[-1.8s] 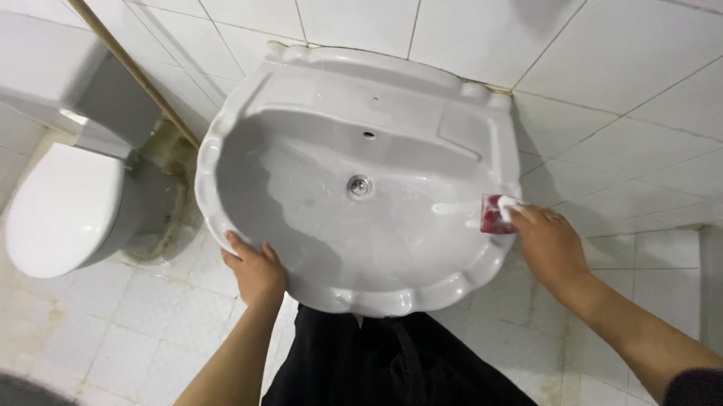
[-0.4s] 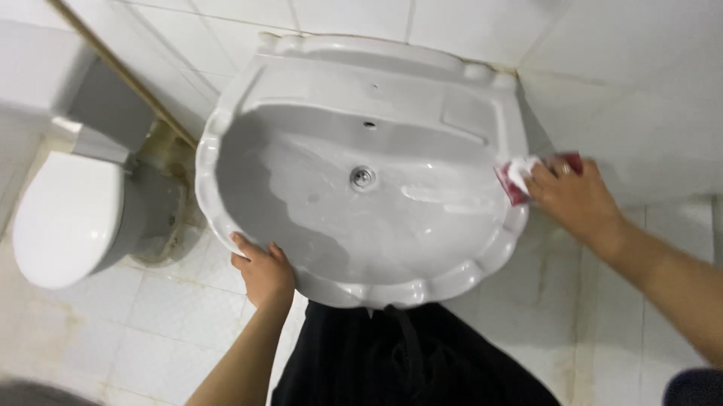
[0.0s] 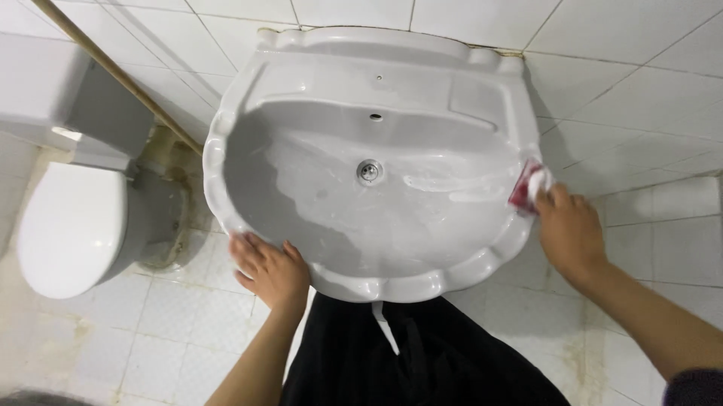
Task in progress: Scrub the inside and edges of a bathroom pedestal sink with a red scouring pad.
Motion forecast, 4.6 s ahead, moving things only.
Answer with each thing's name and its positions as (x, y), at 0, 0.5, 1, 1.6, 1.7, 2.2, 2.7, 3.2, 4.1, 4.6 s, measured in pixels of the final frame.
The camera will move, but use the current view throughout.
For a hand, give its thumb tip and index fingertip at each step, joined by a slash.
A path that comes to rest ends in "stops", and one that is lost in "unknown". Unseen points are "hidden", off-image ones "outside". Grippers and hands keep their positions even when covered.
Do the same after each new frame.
red scouring pad: (533, 189) (537, 219) (510, 213) (524, 212) (529, 213) (494, 237) (489, 236) (492, 239) (462, 280) (389, 305)
left hand: (288, 246)/(248, 232) (297, 249)/(293, 241) (296, 252)/(288, 251) (296, 254)/(290, 251) (297, 253)/(291, 250) (293, 250)/(285, 251) (291, 253)/(282, 256) stops
right hand: (546, 211)/(541, 199) (535, 238)/(537, 230) (524, 230)/(526, 233) (520, 226)/(526, 224) (525, 229)/(529, 229) (496, 259)/(499, 257) (490, 260)/(495, 258) (493, 261)/(499, 257) (454, 313)/(460, 297) (396, 334)/(398, 321)

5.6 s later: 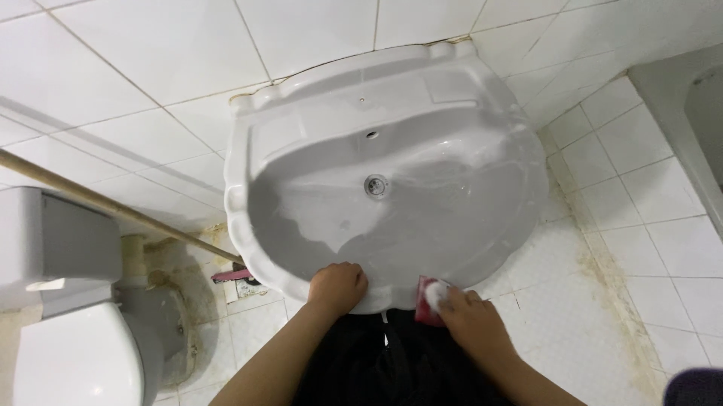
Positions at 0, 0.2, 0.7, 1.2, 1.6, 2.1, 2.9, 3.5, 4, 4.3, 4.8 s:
red scouring pad: (435, 301) (423, 299) (391, 294) (360, 287) (313, 279) (313, 292) (354, 298) (288, 273) (235, 208) (247, 238) (249, 233)
left hand: (363, 275)/(355, 281) (361, 273)/(354, 279) (356, 266)/(352, 256) (324, 282)/(315, 270) (266, 273)/(236, 255) (253, 263)/(252, 254) (255, 262)/(245, 255) (227, 256)/(263, 236) (235, 257)/(263, 241) (231, 259)/(274, 234) (243, 253)/(274, 241)
right hand: (450, 317)/(442, 296) (437, 316)/(433, 301) (406, 318)/(406, 309) (358, 311)/(358, 296) (313, 320)/(304, 280) (323, 325)/(300, 290) (361, 320)/(344, 309) (291, 294)/(280, 276) (240, 230)/(224, 201) (254, 261)/(244, 230) (259, 252)/(250, 228)

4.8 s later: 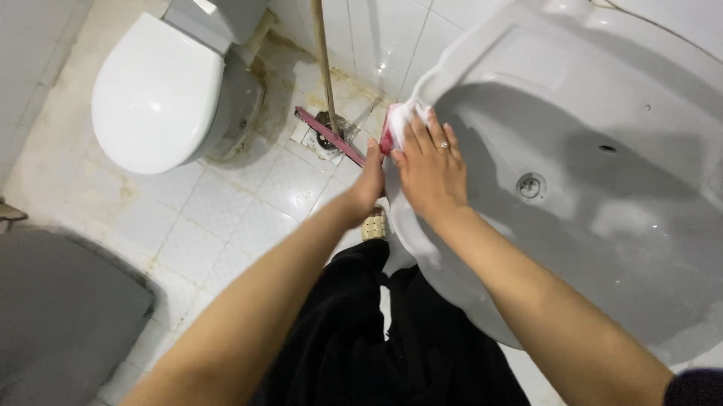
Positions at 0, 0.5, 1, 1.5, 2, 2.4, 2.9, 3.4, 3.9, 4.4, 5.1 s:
red scouring pad: (403, 130) (416, 109) (404, 112) (409, 131) (402, 111) (437, 159) (519, 297) (472, 283) (518, 294) (605, 330) (479, 268)
left hand: (374, 141)/(396, 152) (373, 145)/(357, 152) (370, 150)/(370, 163) (370, 148)/(367, 160) (369, 150)/(364, 161) (392, 174)/(393, 129) (393, 181)/(394, 133) (482, 275)/(453, 271) (529, 311)/(487, 271) (591, 337)/(557, 314) (447, 265)/(458, 254)
right hand: (397, 155)/(407, 126) (409, 132)/(416, 97) (397, 144)/(409, 111) (405, 149)/(411, 128) (409, 143)/(404, 102) (455, 173)/(437, 161) (519, 312)/(517, 292) (473, 299)/(464, 272) (528, 315)/(513, 296) (604, 312)/(590, 308) (589, 329)/(571, 327)

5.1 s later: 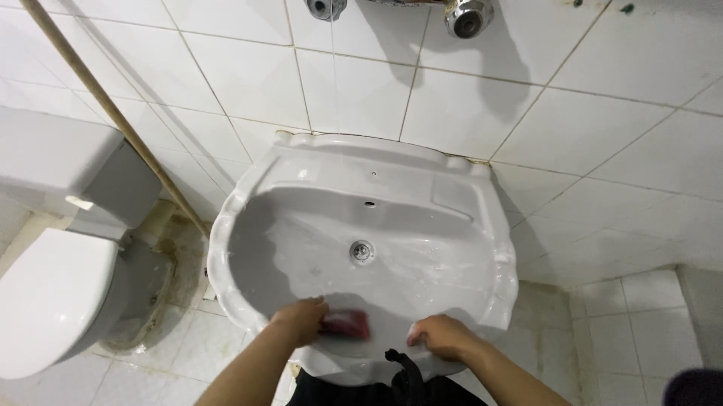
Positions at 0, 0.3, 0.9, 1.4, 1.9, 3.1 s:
red scouring pad: (343, 325) (327, 332) (302, 332) (298, 322) (299, 321) (322, 301)
left hand: (317, 331)/(326, 320) (303, 336)/(310, 320) (295, 340)/(294, 329) (292, 332)/(292, 310) (294, 329)/(283, 320) (275, 304)/(226, 313)
right hand: (420, 339)/(413, 343) (417, 333)/(412, 334) (351, 326)/(355, 328) (305, 331)/(305, 322) (308, 333)/(294, 320) (337, 316)/(328, 296)

